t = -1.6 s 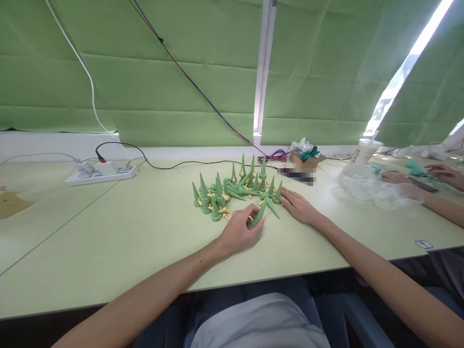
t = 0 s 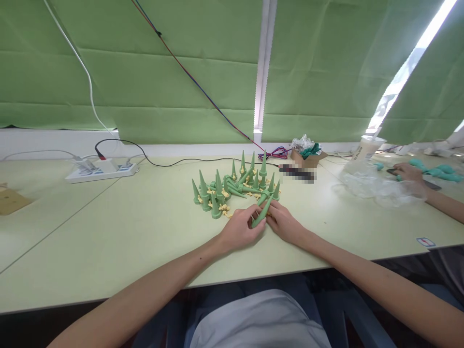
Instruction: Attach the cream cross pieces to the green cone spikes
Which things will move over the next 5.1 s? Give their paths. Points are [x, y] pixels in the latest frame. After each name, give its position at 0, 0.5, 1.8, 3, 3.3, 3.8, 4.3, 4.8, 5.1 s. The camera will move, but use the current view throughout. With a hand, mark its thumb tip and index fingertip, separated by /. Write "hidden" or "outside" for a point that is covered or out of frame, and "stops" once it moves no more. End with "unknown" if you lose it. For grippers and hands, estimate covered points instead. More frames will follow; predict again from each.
green cone spike: [262, 214] [259, 212] [246, 200] [250, 207] [249, 207] [248, 204] [248, 201] stops
left hand: [264, 221]/[263, 221] [263, 217]/[259, 218] [251, 204]/[247, 206] [252, 200]/[247, 207] [252, 200]/[246, 208] [253, 201]/[248, 208] [255, 203]/[253, 205] [254, 208]/[252, 206] [252, 204]/[252, 205]
right hand: [266, 214]/[260, 216] [247, 203]/[245, 204] [257, 210]/[257, 210] [258, 206]/[257, 208] [258, 208]/[257, 210] [255, 206]/[255, 209] [257, 204]/[254, 208] [255, 201]/[259, 210] [254, 200]/[259, 209]

